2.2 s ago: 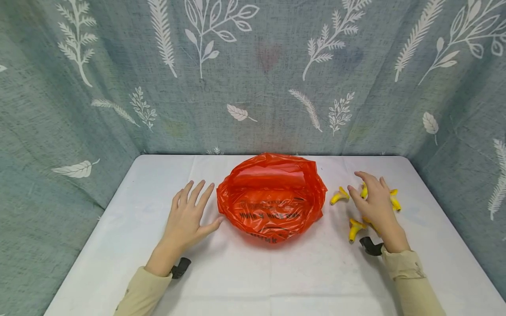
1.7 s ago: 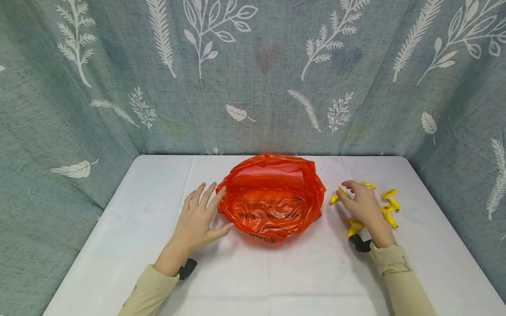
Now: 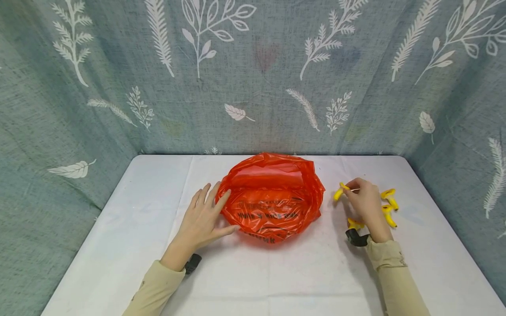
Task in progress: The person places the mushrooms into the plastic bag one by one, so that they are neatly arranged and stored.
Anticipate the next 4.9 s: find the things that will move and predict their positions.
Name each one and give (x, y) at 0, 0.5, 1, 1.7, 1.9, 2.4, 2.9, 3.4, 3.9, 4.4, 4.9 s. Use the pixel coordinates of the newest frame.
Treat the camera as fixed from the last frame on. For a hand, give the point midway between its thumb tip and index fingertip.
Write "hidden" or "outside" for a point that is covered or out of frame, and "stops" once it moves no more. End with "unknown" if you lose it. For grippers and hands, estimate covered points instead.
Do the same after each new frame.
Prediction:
yellow chanterelle mushroom: (341, 190) (343, 185) (340, 179) (314, 170) (302, 168) (273, 173) (258, 178) (249, 184) stops
right hand: (335, 188) (337, 182) (335, 176) (309, 166) (296, 164) (266, 169) (250, 173) (242, 179) stops

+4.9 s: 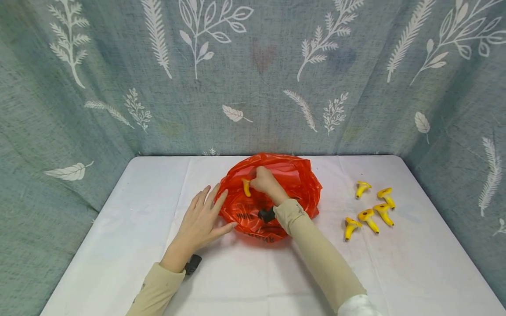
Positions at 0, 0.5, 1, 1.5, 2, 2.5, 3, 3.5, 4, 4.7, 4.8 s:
yellow chanterelle mushroom: (350, 227) (350, 227) (350, 227) (350, 227) (350, 227) (350, 227) (348, 228) (348, 226) (345, 220) (331, 202) (328, 200)
right hand: (241, 180) (237, 180) (249, 176) (292, 172) (326, 181) (337, 203) (337, 224) (340, 222) (336, 216) (324, 199) (322, 197)

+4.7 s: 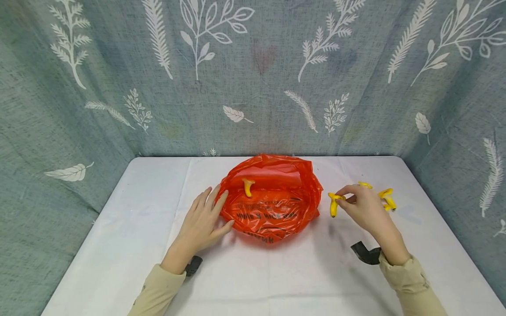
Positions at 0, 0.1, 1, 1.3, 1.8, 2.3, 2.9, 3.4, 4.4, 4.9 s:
yellow chanterelle mushroom: (334, 203) (331, 201) (295, 179) (285, 173) (273, 177) (268, 181) (266, 186) stops
right hand: (326, 200) (324, 198) (287, 175) (277, 169) (265, 173) (260, 177) (259, 180) (259, 181) (262, 180) (272, 174)

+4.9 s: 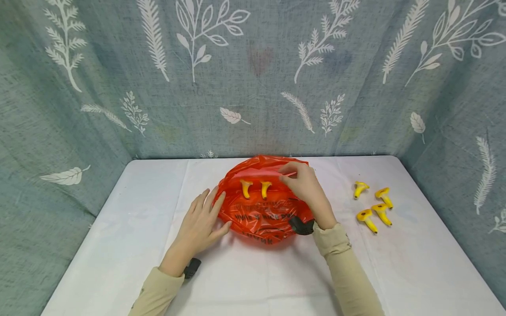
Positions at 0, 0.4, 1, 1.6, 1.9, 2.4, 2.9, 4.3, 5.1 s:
yellow chanterelle mushroom: (361, 188) (361, 188) (361, 188) (361, 188) (358, 189) (358, 188) (355, 180) (306, 175) (281, 180)
right hand: (269, 175) (291, 170) (329, 167) (350, 178) (352, 186) (352, 184) (348, 176) (298, 170) (271, 175)

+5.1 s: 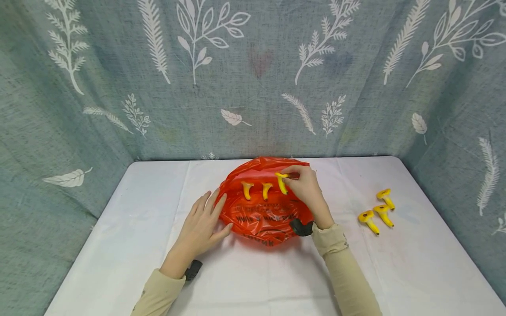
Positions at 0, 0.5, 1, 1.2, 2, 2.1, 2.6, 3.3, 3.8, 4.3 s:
right hand: (272, 176) (273, 180) (276, 186) (277, 188) (278, 188) (278, 188) (279, 188) (275, 181) (281, 180) (311, 183)

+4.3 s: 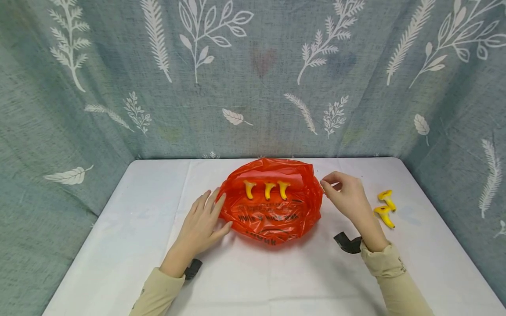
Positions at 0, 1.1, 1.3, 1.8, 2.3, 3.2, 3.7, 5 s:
yellow chanterelle mushroom: (370, 221) (370, 221) (369, 223) (369, 222) (367, 219) (343, 205) (321, 198) (254, 201)
right hand: (312, 183) (356, 219) (358, 221) (359, 220) (357, 216) (335, 201) (314, 193) (245, 196)

